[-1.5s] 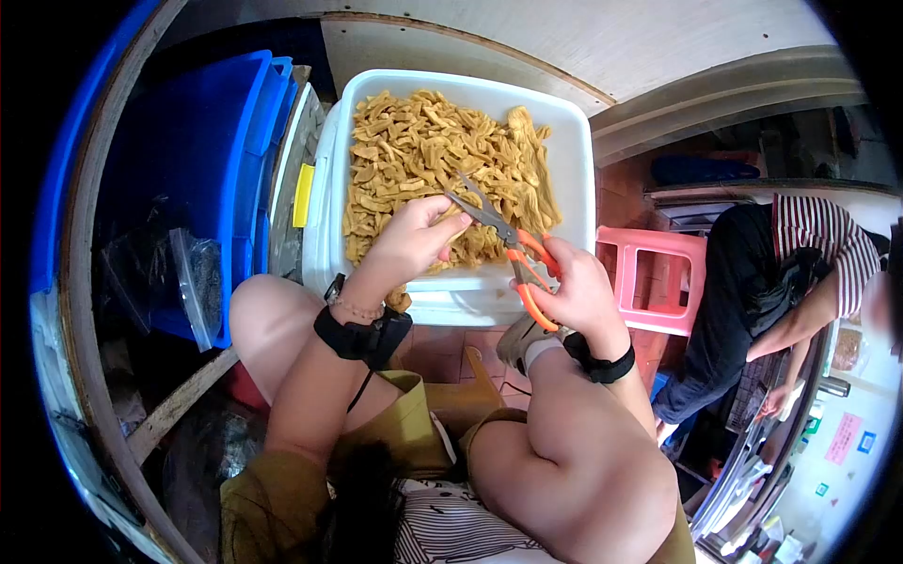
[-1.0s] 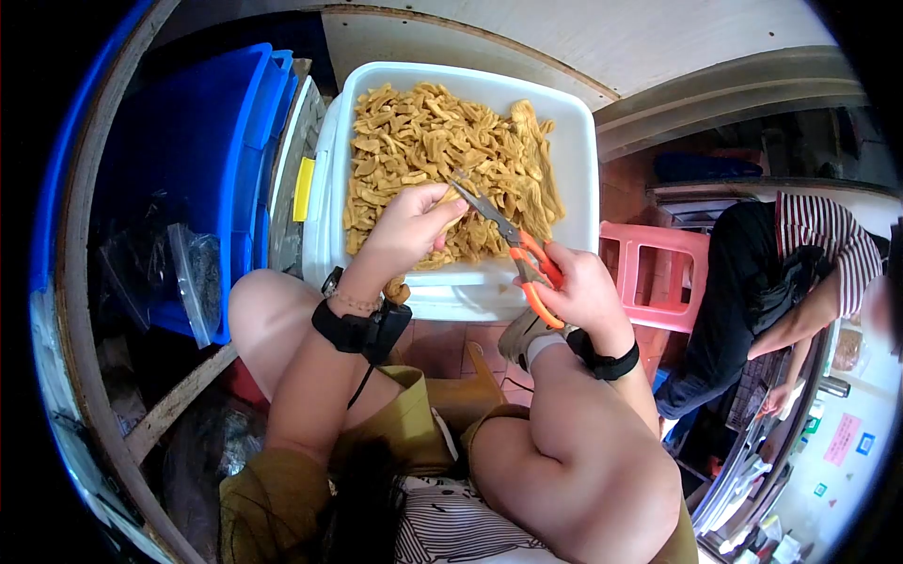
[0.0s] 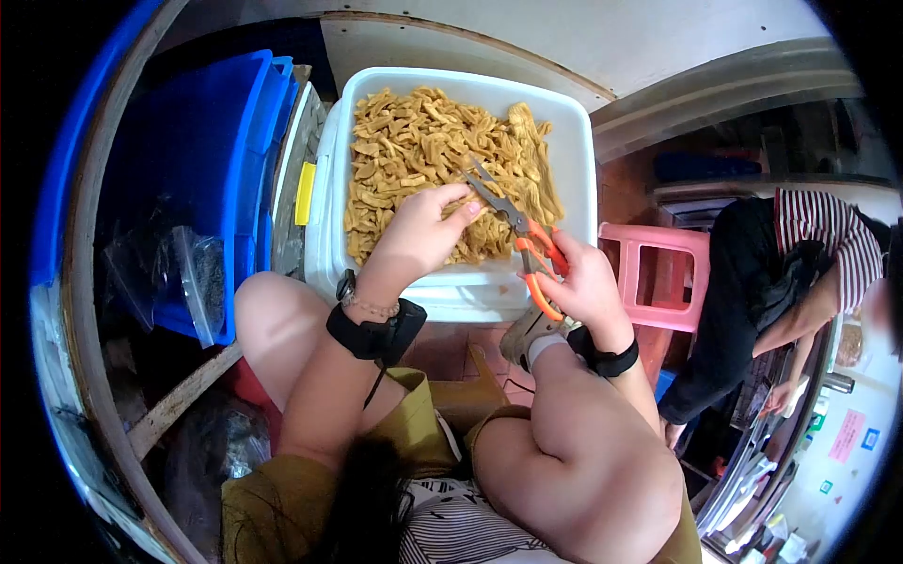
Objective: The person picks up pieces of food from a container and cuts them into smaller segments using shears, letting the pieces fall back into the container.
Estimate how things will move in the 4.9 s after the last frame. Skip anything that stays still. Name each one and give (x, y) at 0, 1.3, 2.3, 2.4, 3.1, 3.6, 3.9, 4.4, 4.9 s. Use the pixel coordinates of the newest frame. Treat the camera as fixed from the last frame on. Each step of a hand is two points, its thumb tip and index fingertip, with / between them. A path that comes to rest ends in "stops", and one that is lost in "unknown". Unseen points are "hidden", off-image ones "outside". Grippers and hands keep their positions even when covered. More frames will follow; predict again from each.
yellow-brown food strip: (457, 206) (450, 208) (457, 207) (452, 201) (449, 209) (448, 188) (440, 171) (441, 185) (446, 186)
left hand: (477, 203)/(471, 198) (464, 205)/(465, 201) (457, 187)/(464, 189) (453, 183)/(461, 188) (456, 199)/(459, 198) (445, 179)/(445, 178) (442, 167)/(439, 161) (449, 178)/(441, 170) (448, 174)/(450, 168)
right hand: (529, 272)/(556, 255) (524, 276)/(549, 246) (531, 268)/(553, 232) (529, 273)/(549, 233) (525, 278)/(544, 246) (532, 270)/(550, 242) (531, 274)/(546, 240) (527, 275)/(547, 248) (530, 275)/(550, 249)

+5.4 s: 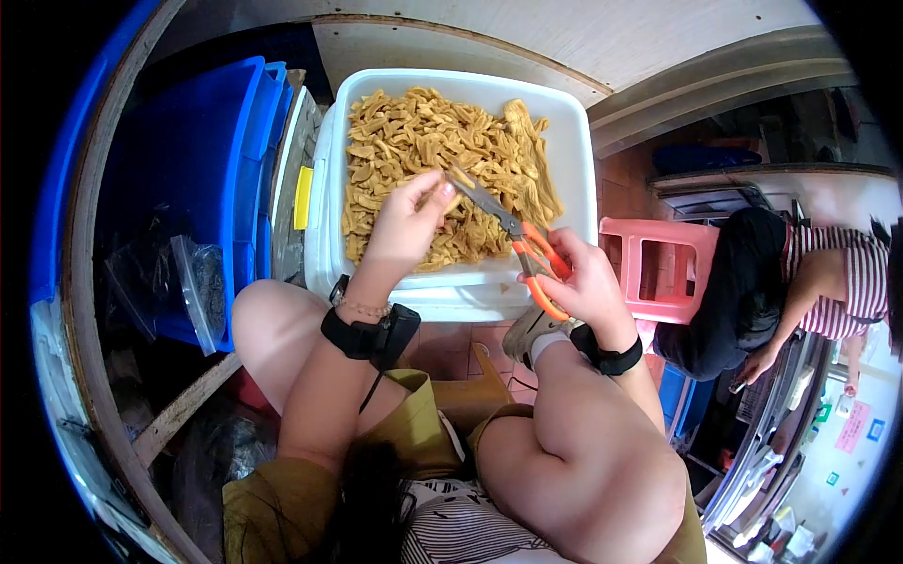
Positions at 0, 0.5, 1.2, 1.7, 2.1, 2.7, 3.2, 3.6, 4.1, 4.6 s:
yellow-brown food strip: (449, 196) (449, 200) (444, 206) (448, 189) (435, 177) (436, 206) (443, 217) (441, 198) (437, 198) (439, 212)
left hand: (450, 179)/(456, 177) (454, 190)/(453, 194) (456, 193)/(451, 190) (453, 186)/(443, 181) (442, 174)/(445, 173) (459, 203)/(461, 198) (463, 215)/(463, 210) (446, 193)/(438, 186) (444, 185)/(437, 182) (455, 203)/(454, 197)
right hand: (531, 274)/(550, 241) (527, 274)/(552, 249) (520, 278)/(550, 260) (526, 270)/(552, 254) (527, 277)/(549, 254) (520, 281)/(548, 259) (518, 283)/(552, 262) (527, 277)/(554, 263) (528, 281)/(557, 259) (522, 288)/(545, 264)

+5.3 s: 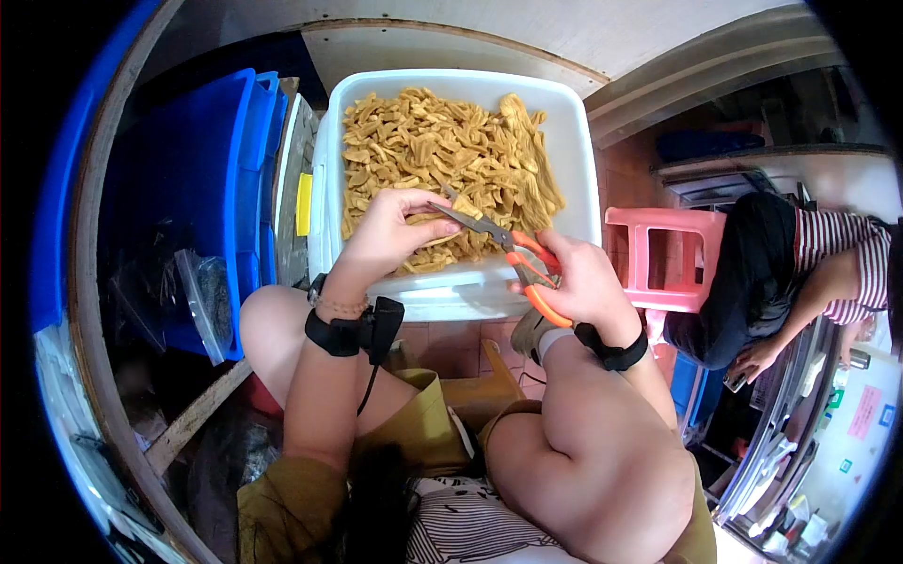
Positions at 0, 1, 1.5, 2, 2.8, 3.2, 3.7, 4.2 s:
orange-handled shears: (504, 238) (517, 228) (509, 231) (516, 229) (522, 223) (519, 223) (516, 228) (516, 230)
yellow-brown food strip: (435, 226) (433, 197) (430, 206) (432, 201) (434, 204) (440, 215) (426, 182) (427, 188)
left hand: (452, 226)/(456, 208) (437, 192)/(440, 159) (442, 195)/(441, 163) (438, 198)/(439, 160) (438, 202)/(448, 167) (446, 206)/(434, 143) (422, 170)/(418, 158) (423, 173)/(420, 164)
right hand: (513, 285)/(545, 252) (524, 275)/(559, 256) (524, 283)/(557, 258) (529, 276)/(565, 258) (530, 272)/(561, 264) (529, 271)/(560, 263) (527, 279)/(555, 260) (529, 282)/(556, 260)

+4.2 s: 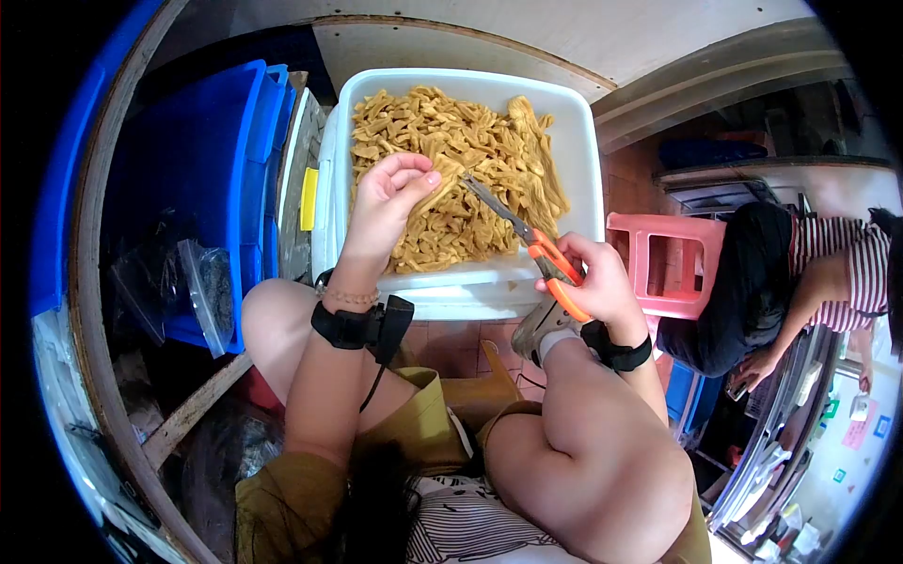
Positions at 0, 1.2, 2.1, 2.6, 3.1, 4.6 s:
yellow-brown food strip: (437, 186) (436, 190) (431, 187) (422, 203) (419, 183) (443, 213)
left hand: (434, 171)/(431, 162) (435, 174)/(433, 168) (437, 172)/(432, 168) (417, 196)/(415, 191) (411, 166)/(409, 162) (447, 191)/(444, 186)

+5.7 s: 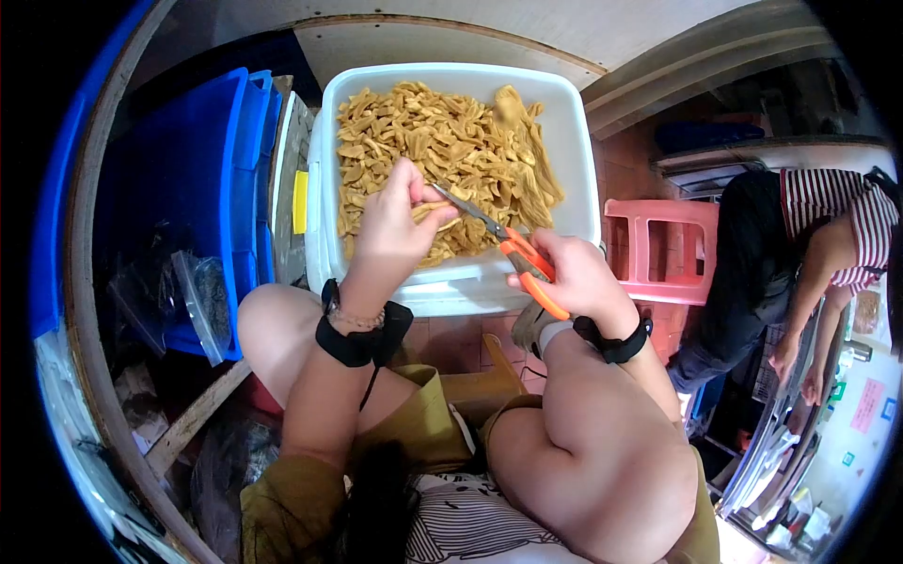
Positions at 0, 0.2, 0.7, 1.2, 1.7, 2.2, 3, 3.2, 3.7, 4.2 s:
orange-handled shears: (498, 231) (499, 229) (518, 211) (509, 226) (507, 217) (510, 212) (503, 223) (502, 222) (504, 230) (505, 218)
yellow-brown food strip: (433, 214) (429, 209) (430, 186) (425, 191) (426, 170) (423, 167) (437, 208) (436, 207) (424, 208) (421, 189)
left hand: (450, 203)/(414, 192) (446, 200)/(410, 191) (429, 174)/(395, 163) (428, 173)/(414, 155) (431, 166)/(437, 159) (426, 166)/(428, 153) (462, 208)/(462, 192) (464, 209)/(463, 192) (457, 206)/(458, 191) (439, 189)/(419, 174)
right hand: (507, 280)/(542, 260) (507, 277)/(544, 257) (529, 271)/(549, 246) (523, 280)/(548, 252) (525, 268)/(546, 240) (525, 267)/(547, 217) (519, 279)/(531, 217) (514, 278)/(529, 216) (519, 281)/(548, 255) (517, 266)/(550, 259)

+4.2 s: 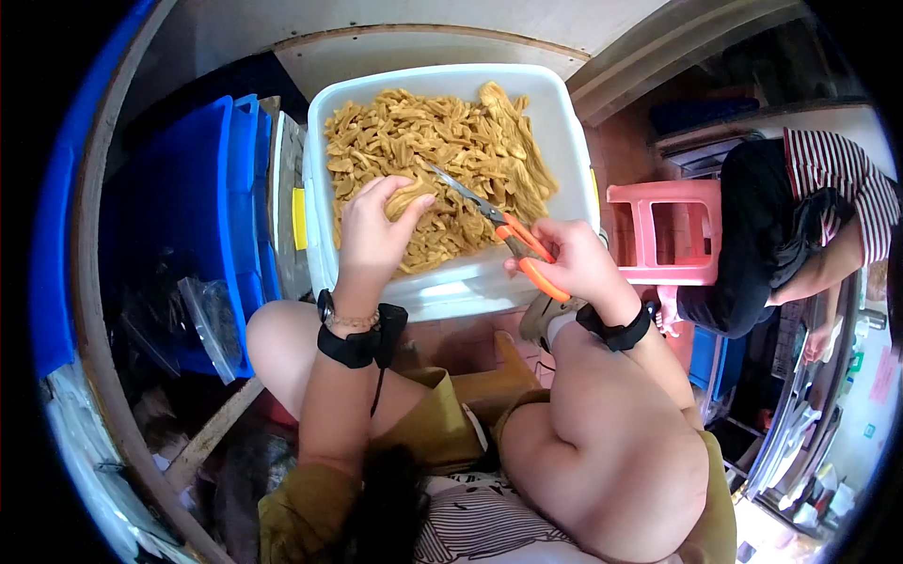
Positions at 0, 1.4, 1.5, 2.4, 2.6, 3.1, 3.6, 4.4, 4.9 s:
orange-handled shears: (495, 216) (493, 232) (494, 232) (509, 204) (502, 219) (498, 220) (498, 225) (506, 204) (495, 220)
yellow-brown food strip: (409, 196) (421, 213) (421, 217) (405, 188) (408, 186) (425, 190) (436, 212) (410, 179) (428, 191)
left hand: (426, 194)/(406, 181) (447, 214)/(451, 199) (446, 213)/(450, 200) (413, 179)/(415, 165) (409, 176)/(413, 157) (426, 189)/(416, 176) (449, 205)/(440, 197) (412, 175)/(401, 162) (421, 182)/(417, 170)
right hand: (511, 263)/(546, 252) (511, 285)/(540, 254) (515, 284)/(546, 258) (519, 261)/(559, 244) (516, 274)/(558, 250) (511, 277)/(550, 252) (504, 277)/(539, 246) (512, 260)/(551, 245) (505, 275)/(545, 253)

